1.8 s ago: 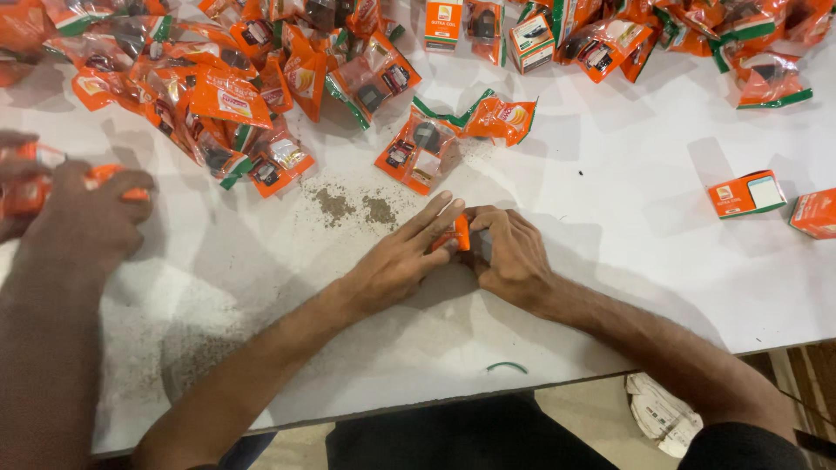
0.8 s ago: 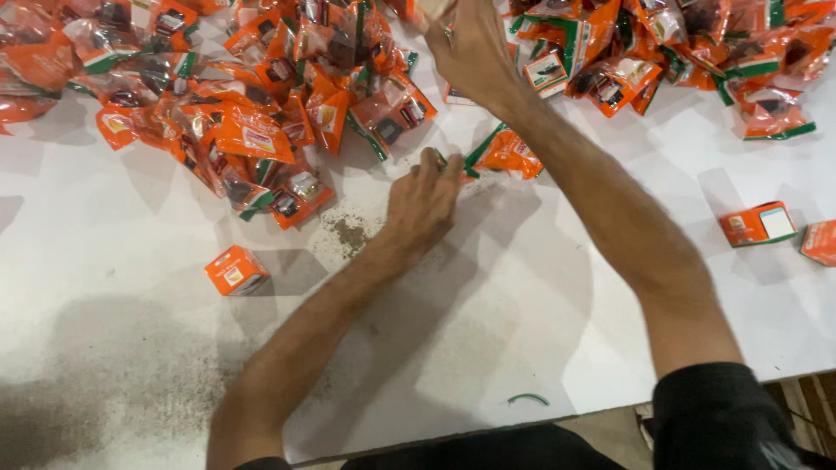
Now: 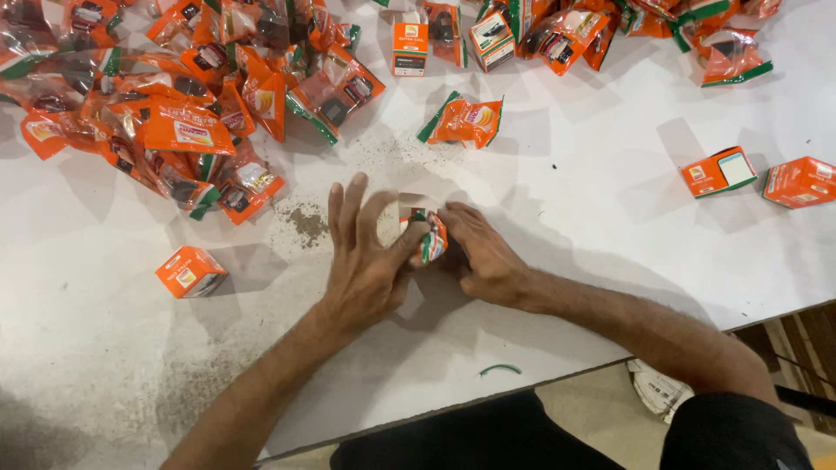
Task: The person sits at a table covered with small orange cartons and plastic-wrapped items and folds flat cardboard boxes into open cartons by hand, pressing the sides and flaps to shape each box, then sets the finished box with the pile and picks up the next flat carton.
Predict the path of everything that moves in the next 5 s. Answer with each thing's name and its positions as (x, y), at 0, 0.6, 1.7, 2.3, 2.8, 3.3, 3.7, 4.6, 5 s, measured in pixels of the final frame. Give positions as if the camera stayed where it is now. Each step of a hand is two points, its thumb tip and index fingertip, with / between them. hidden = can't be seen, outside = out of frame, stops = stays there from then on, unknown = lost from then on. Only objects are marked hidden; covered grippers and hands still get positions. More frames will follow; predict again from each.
small orange carton: (423, 235) (422, 234) (428, 236) (327, 228) (226, 245) stops
small orange carton: hidden hidden hidden hidden hidden outside (420, 212) (415, 233) (406, 230)
orange and clear plastic packet: (336, 91) (336, 91) (336, 91) (336, 91) (336, 91) (336, 91) (374, 116) (413, 233) hidden
left hand: (416, 255)/(422, 226) (418, 232)/(420, 224) (416, 264)/(420, 244) (355, 250)/(353, 224) (374, 229)/(370, 193) (354, 190)/(353, 166) (363, 133)/(359, 109) (408, 243)/(405, 222) (409, 224)/(407, 217)
right hand: (452, 265)/(436, 217) (447, 271)/(435, 211) (450, 262)/(450, 240) (428, 262)/(432, 205) unknown

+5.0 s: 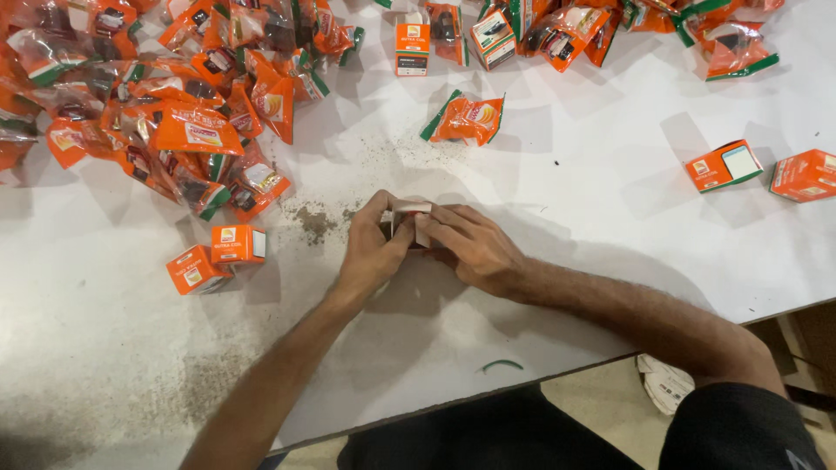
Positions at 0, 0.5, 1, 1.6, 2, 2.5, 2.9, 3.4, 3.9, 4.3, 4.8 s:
small orange carton: (196, 270) (196, 270) (196, 270) (154, 285) (20, 286) stops
small orange carton: (413, 225) (411, 225) (422, 230) (209, 249) (88, 278) stops
small orange carton: hidden hidden hidden hidden hidden hidden hidden outside (475, 175) (506, 243) (433, 263)
orange and clear plastic packet: (465, 117) (465, 117) (465, 117) (465, 117) (465, 117) (465, 117) (465, 117) (465, 117) (465, 117) (520, 125) (424, 295)
left hand: (414, 218)/(412, 211) (405, 224)/(406, 211) (411, 250)/(406, 236) (227, 258)/(200, 234) (167, 115)/(117, 95) outside outside outside (454, 226)/(463, 147) (514, 146)/(524, 113) (427, 295)/(396, 301)
right hand: (435, 255)/(423, 217) (438, 254)/(428, 229) (441, 253)/(436, 220) (421, 254)/(417, 197) (415, 255)/(403, 207) (413, 246)/(396, 203) (413, 229)/(398, 186) (417, 236)/(399, 194) (469, 226)/(485, 160) (499, 272)/(507, 224) (449, 283)/(432, 240)

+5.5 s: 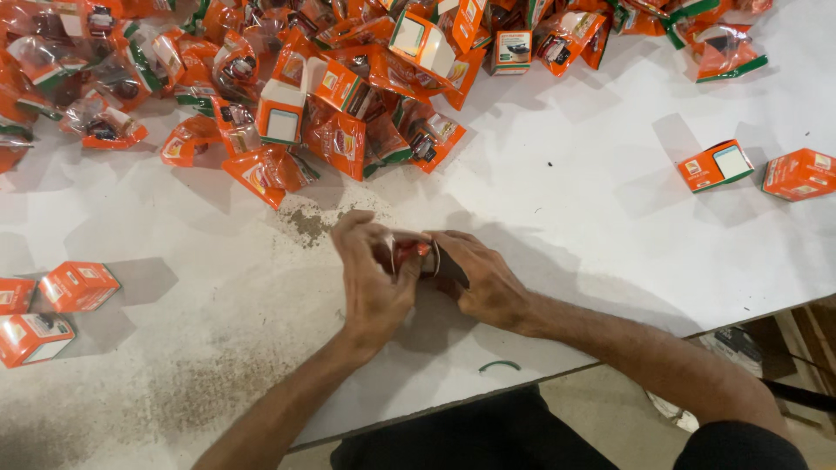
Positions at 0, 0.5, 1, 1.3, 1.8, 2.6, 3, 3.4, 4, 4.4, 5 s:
small orange carton: (414, 256) (413, 260) (419, 267) (424, 262) (297, 250) (219, 246) stops
small orange carton: (282, 107) (282, 107) (282, 107) (282, 107) (282, 107) (431, 247) (429, 257) (433, 257) (430, 255) (421, 252) (413, 257)
orange and clear plastic packet: (268, 172) (268, 172) (268, 172) (268, 172) (268, 172) (268, 172) (346, 242) (431, 256) (432, 262) hidden hidden
left hand: (411, 250)/(389, 222) (395, 267)/(416, 243) (406, 280)/(417, 255) (414, 283)/(415, 268) (334, 273)/(324, 254) (320, 201)/(318, 148) (364, 259)/(350, 231) (421, 285)/(419, 255) (427, 281)/(410, 262) (418, 246)/(407, 230) (405, 250)/(409, 243)
right hand: (442, 286)/(431, 233) (451, 282)/(420, 243) (442, 282)/(437, 261) (442, 285)/(441, 257) (423, 285)/(432, 229) (425, 275)/(426, 223) (433, 283)/(426, 235) (435, 282)/(427, 231) (438, 284)/(433, 241) (436, 281)/(437, 225) (432, 276)/(414, 248)

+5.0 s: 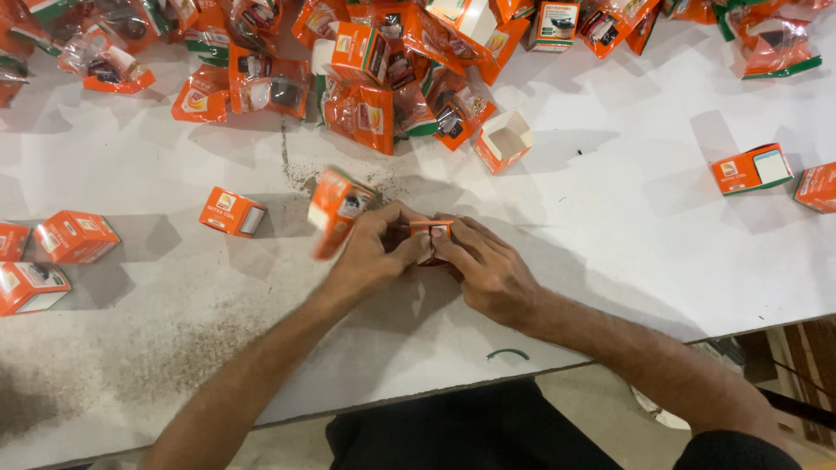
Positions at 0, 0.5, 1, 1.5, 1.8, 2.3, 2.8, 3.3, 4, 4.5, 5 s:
small orange carton: (231, 211) (231, 211) (231, 211) (231, 211) (231, 211) (231, 211) (231, 211) (231, 211) (231, 211) (231, 211) (88, 198)
small orange carton: (431, 242) (442, 248) (424, 243) (289, 201) stops
small orange carton: (503, 140) (503, 140) (503, 140) (478, 184) (463, 227) (461, 238) (442, 234) (445, 239) (452, 240) (449, 242) (233, 224)
orange and clear plastic packet: (359, 114) (359, 114) (359, 114) (364, 108) (383, 203) (453, 243) (440, 233) hidden hidden hidden hidden
left hand: (424, 235)/(428, 227) (434, 270)/(437, 251) (409, 268)/(410, 249) (361, 149)/(372, 102) (388, 215)/(371, 198) (436, 248)/(430, 234) (440, 222)/(435, 219) (421, 227)/(424, 226) (440, 261)/(443, 243) (432, 269)/(428, 259) (213, 224)/(175, 158)
right hand: (449, 263)/(437, 234) (456, 268)/(462, 241) (451, 270)/(474, 226) (469, 222)/(495, 151) (458, 253)/(463, 200) (461, 264)/(461, 216) (447, 264)/(457, 213) (463, 258)/(450, 234) (466, 259)/(473, 227) (459, 264)/(462, 221) (438, 264)/(444, 211)

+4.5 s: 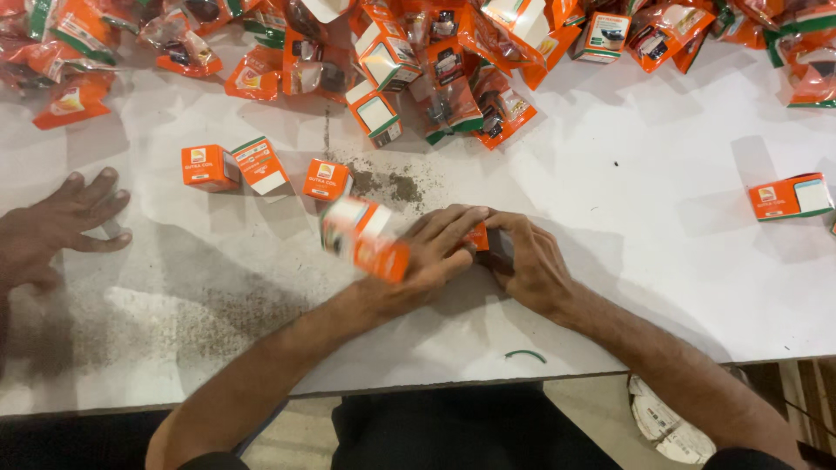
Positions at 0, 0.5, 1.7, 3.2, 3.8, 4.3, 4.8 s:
small orange carton: (209, 167) (144, 161) (131, 171) stops
small orange carton: (479, 238) (281, 194) stops
small orange carton: (374, 114) (374, 114) (478, 228) (459, 223) (474, 240) (474, 243) (296, 214)
orange and clear plastic packet: (447, 95) (447, 95) (439, 148) (472, 225) hidden hidden hidden
left hand: (457, 264)/(456, 253) (253, 199)/(226, 132) (433, 159)/(433, 136) (448, 232)/(462, 208) (470, 257)/(479, 225) (458, 264)/(460, 249) (336, 237)/(331, 207)
right hand: (482, 263)/(492, 220) (464, 260)/(476, 209) (479, 257)/(491, 214) (485, 254)/(479, 222) (483, 259)/(491, 232) (481, 261)/(493, 227) (417, 218)/(407, 169)

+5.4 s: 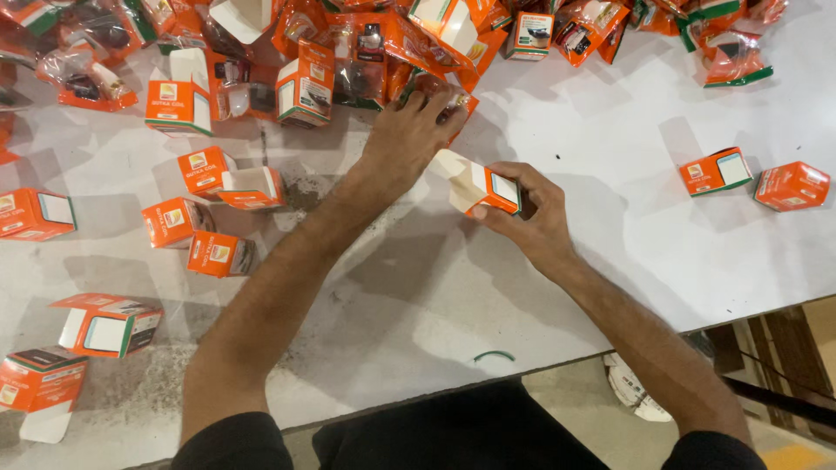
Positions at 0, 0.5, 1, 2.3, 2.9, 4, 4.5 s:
small orange carton: (483, 187) (454, 242) (448, 238) (445, 242) (243, 236) (202, 236) (202, 236)
small orange carton: hidden (586, 166) (586, 166) (586, 166) (586, 166) (471, 239) (456, 233)
orange and clear plastic packet: (441, 102) (416, 242) (452, 247) hidden hidden hidden hidden
orange and clear plastic packet: (361, 65) (361, 65) (361, 65) (361, 65) (361, 65) (456, 242) (459, 240)
left hand: (431, 137)/(453, 106) (398, 255)/(404, 247) (437, 250)/(431, 228) (431, 266)/(429, 251) (266, 247)/(250, 202) (435, 250)/(437, 245) (441, 241)/(438, 219)
right hand: (477, 211)/(485, 173) (449, 262)/(450, 217) (445, 267)/(446, 219) (453, 263)/(464, 235) (630, 171)/(566, 148) (457, 258)/(453, 213) (451, 262)/(453, 216)

